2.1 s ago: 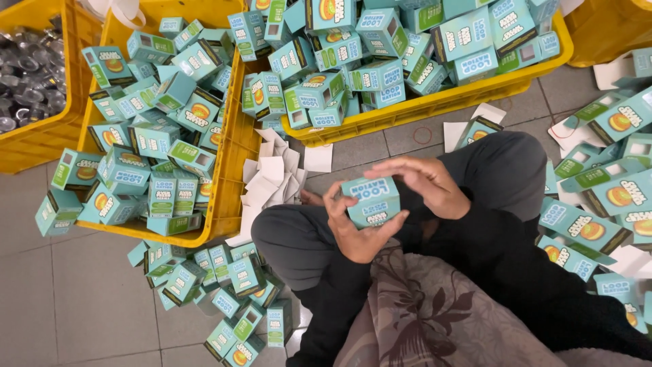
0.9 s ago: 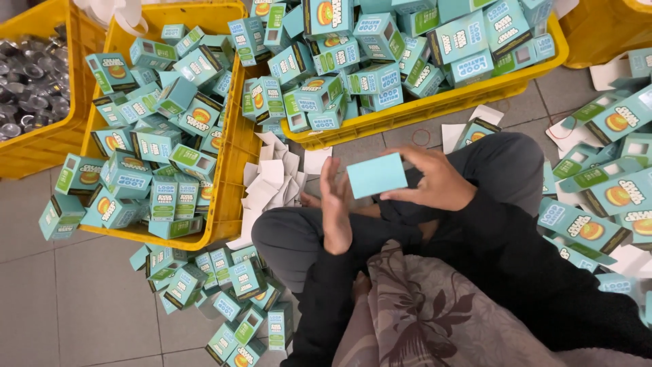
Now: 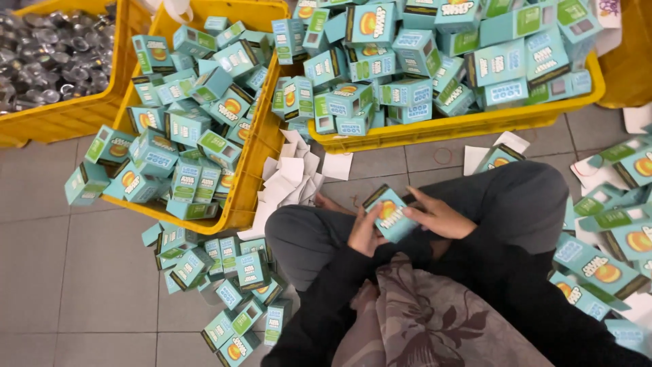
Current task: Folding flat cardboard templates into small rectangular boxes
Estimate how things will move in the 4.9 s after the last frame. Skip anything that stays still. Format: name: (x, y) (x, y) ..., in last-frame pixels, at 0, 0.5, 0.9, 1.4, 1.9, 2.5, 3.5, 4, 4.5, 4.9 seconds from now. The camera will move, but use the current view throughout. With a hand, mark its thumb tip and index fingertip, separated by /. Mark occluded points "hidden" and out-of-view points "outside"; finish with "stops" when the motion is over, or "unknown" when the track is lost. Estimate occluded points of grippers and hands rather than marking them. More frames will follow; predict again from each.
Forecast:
teal printed cardboard box: (390, 213) (178, 82) (192, 66) stops
teal printed cardboard box: hidden hidden hidden hidden (604, 141) (437, 162) (405, 223) (388, 209) (317, 231) (327, 240)
left hand: (378, 202)/(375, 201) (155, 81)/(178, 98) (291, 154)/(291, 172) (331, 215)/(317, 211) (403, 248)/(366, 227) (425, 215)/(392, 179) (409, 229)/(380, 204) (402, 232)/(372, 202) (340, 236)/(306, 243) (341, 241)/(319, 253)
right hand: (405, 209)/(409, 191) (425, 220)/(421, 195) (606, 152)/(606, 141) (534, 190)/(539, 181) (620, 138)/outside (429, 166)/(470, 124) (416, 233)/(409, 195) (407, 224)/(399, 200) (329, 176)/(326, 165) (301, 170)/(303, 165)

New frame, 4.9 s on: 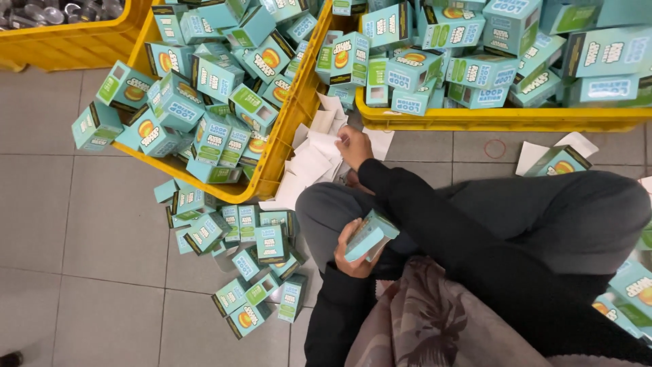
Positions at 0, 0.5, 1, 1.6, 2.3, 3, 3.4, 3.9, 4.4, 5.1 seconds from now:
teal printed cardboard box: (371, 236) (379, 214) (379, 207) (416, 212) (463, 260) (444, 243) (453, 254) (452, 253) (455, 255) (460, 257)
white cardboard insert: (326, 145) (400, 155) (401, 169) (483, 183) (433, 182) (429, 181) hidden hidden hidden (440, 188)
left hand: (382, 237)/(365, 254) (397, 223)/(368, 225) (398, 215)/(367, 216) (435, 237)/(398, 202) (474, 293)/(463, 225) (458, 266)/(438, 210) (464, 278)/(449, 220) (462, 276)/(451, 219) (464, 279)/(455, 222) (471, 286)/(451, 223)
right hand: (336, 143)/(338, 138) (415, 158)/(406, 147) (400, 183)/(408, 145) (496, 214)/(466, 171) (447, 191)/(438, 204) (473, 170)/(463, 163) (444, 196)/(441, 191) (446, 196)/(442, 186) (449, 196)/(442, 201) (452, 191)/(442, 174)

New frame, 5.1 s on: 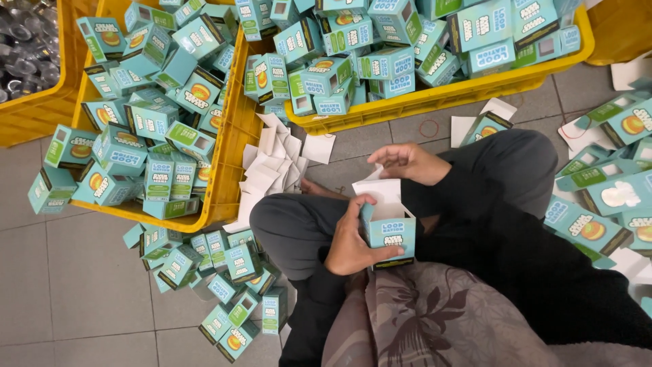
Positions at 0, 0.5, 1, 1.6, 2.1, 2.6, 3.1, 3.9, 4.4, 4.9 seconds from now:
teal printed cardboard box: (389, 229) (397, 229) (360, 187) (372, 184) (377, 181) (369, 189) (367, 186) (368, 184) (364, 185) (363, 182)
white cardboard insert: (374, 173) (372, 179) (426, 156) (399, 195) hidden hidden hidden hidden hidden hidden
left hand: (403, 253)/(375, 201) (412, 254)/(390, 206) (374, 196)/(343, 195) (378, 191)/(355, 192) (371, 189)/(373, 189) (367, 198)/(362, 215) (369, 186)/(346, 198) (381, 185)/(349, 193) (368, 181)/(346, 194) (368, 184)/(349, 194)
right hand: (383, 174)/(371, 160) (380, 186)/(356, 173) (428, 157)/(413, 138) (400, 202)/(393, 179) (382, 193)/(387, 191) (367, 207)/(391, 218) (364, 195)/(395, 215) (375, 189)/(370, 194) (367, 191)/(381, 208) (364, 186)/(375, 197)

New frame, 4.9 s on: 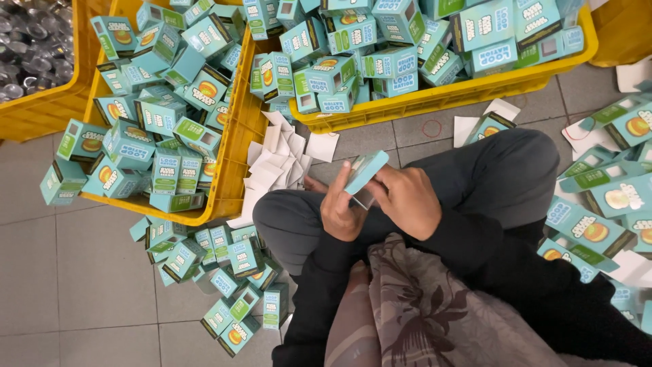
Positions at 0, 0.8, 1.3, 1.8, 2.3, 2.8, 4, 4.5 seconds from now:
teal printed cardboard box: (365, 175) (379, 220) (391, 220) (385, 219) (379, 210) (382, 205) (375, 200) (374, 199)
left hand: (370, 178)/(351, 187) (402, 242)/(342, 217) (408, 241)/(387, 220) (389, 230)/(376, 209) (399, 218)/(346, 181) (410, 223)/(354, 174) (407, 214)/(348, 167) (405, 212)/(345, 167)
right hand: (366, 180)/(377, 191) (407, 237)/(409, 197) (404, 235)/(400, 224) (400, 223)/(399, 209) (389, 195)/(381, 184) (385, 191)/(380, 184) (403, 183)/(379, 180) (401, 194)/(380, 186)

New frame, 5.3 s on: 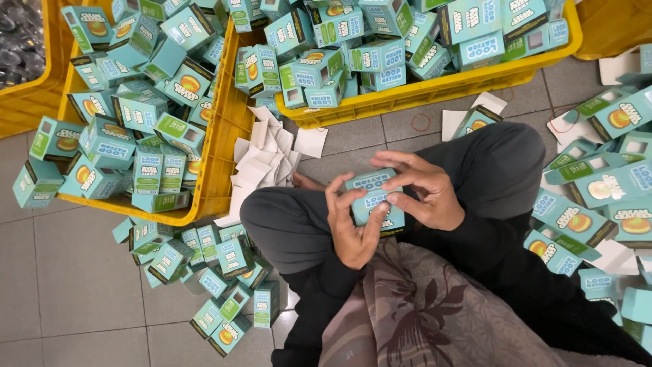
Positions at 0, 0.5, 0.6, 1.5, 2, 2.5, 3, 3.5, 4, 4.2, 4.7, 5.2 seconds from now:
teal printed cardboard box: (375, 200) (375, 200) (376, 201) (378, 208) (376, 195) (380, 199) (381, 198) (384, 200) (364, 189) (367, 189) (390, 190) (178, 63)
left hand: (385, 202)/(365, 194) (386, 203)/(367, 198) (388, 207)/(362, 203) (386, 218)/(370, 222) (390, 198)/(356, 178) (395, 200)/(363, 188) (403, 208)/(340, 183) (407, 207)/(345, 181) (391, 197)/(314, 169) (398, 201)/(347, 171) (383, 195)/(353, 178) (201, 57)/(174, 77)
right hand: (384, 198)/(381, 188) (386, 200)/(379, 190) (388, 202)/(385, 191) (387, 218)/(389, 196) (367, 206)/(371, 175) (367, 212)/(367, 179) (358, 214)/(372, 173) (362, 212)/(363, 171) (369, 230)/(366, 164) (380, 219)/(379, 167) (403, 207)/(412, 162) (407, 187)/(410, 158)

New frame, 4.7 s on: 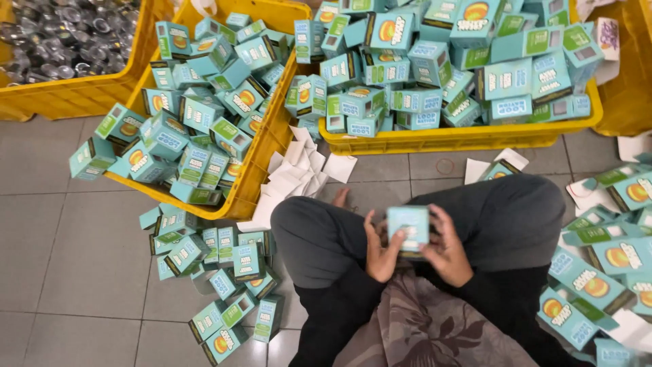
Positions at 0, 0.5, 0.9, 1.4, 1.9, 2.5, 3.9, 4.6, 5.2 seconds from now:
teal printed cardboard box: (407, 229) (240, 86) (201, 85) stops
teal printed cardboard box: (634, 190) (634, 190) (634, 190) (634, 190) outside (588, 166) (425, 185) (461, 173) (423, 201)
left hand: (402, 232)/(375, 211) (263, 84)/(234, 96) (297, 132)/(270, 117) (333, 184)/(322, 171) (333, 179)/(323, 165) (330, 181)/(318, 170) (408, 211)/(408, 189) (384, 193)/(369, 183) (412, 201)/(381, 164)
right hand: (420, 246)/(433, 205) (425, 230)/(431, 203) (418, 233)/(425, 245) (597, 174)/(597, 174) (651, 184)/outside (561, 166)/(606, 180) (453, 197)/(445, 163) (437, 222)/(461, 158) (431, 190)/(447, 153)

